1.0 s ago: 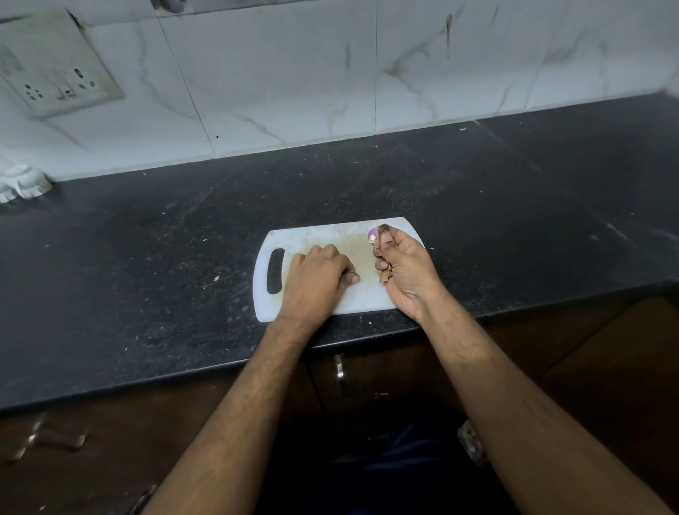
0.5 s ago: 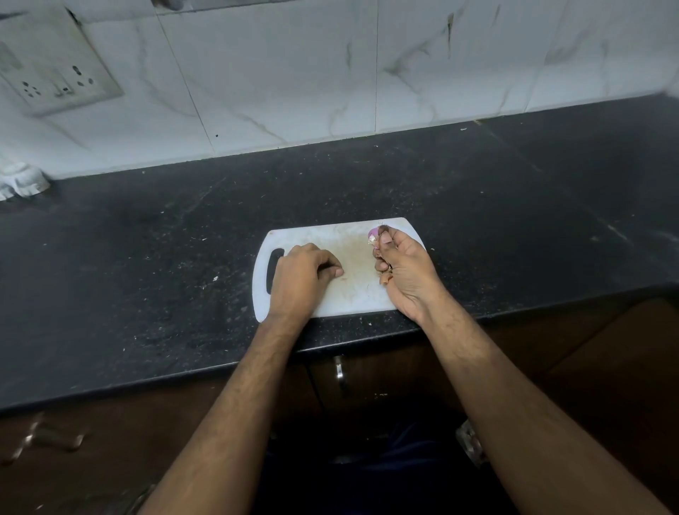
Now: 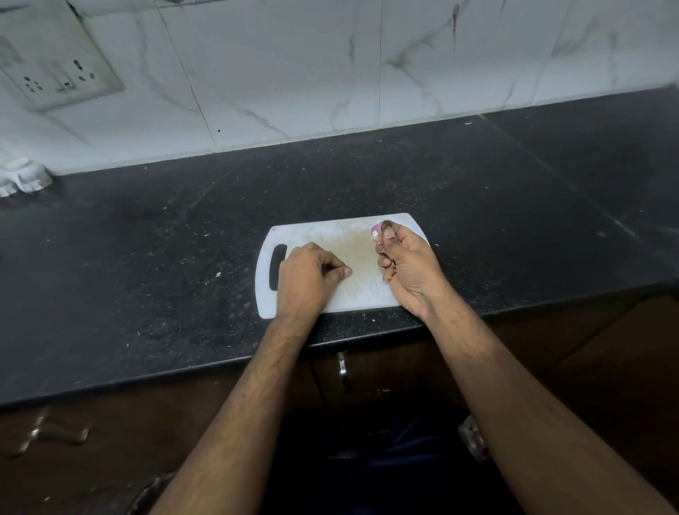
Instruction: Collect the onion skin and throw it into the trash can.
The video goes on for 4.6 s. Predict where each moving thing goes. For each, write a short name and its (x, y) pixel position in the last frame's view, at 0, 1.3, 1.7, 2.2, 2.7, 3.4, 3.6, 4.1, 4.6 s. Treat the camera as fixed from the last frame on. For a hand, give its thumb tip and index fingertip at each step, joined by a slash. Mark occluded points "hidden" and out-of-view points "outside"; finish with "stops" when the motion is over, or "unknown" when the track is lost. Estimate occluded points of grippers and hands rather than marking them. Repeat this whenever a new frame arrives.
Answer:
bunch of onion skins: (387, 262) (273, 348) (119, 482) outside outside hidden hidden hidden hidden
left hand: (349, 269)/(345, 268) (214, 318)/(226, 322) (41, 487)/(76, 455) outside outside outside outside outside outside/(141, 430)
right hand: (381, 230)/(377, 232) (273, 313)/(264, 305) (115, 437)/(86, 463) outside outside outside outside (105, 497)/outside (185, 417)/(171, 419)

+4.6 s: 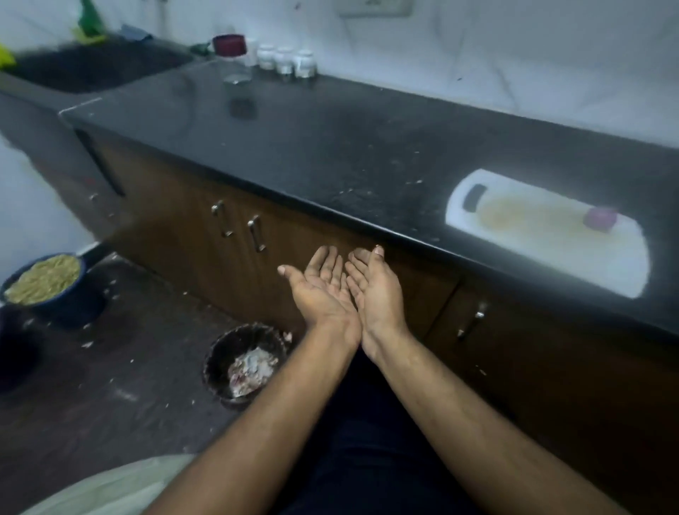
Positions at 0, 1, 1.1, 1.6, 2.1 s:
peeled purple onion: (601, 219) (601, 219) (601, 219) (601, 219) (569, 210)
left hand: (282, 259)/(330, 247) (463, 202)/(514, 202) (470, 194)/(523, 195) (488, 170)/(529, 180) (499, 159)/(527, 173)
right hand: (374, 249)/(351, 252) (630, 252)/(580, 242) (636, 243)/(597, 236) (640, 219)/(641, 215) (562, 214)/(574, 197)

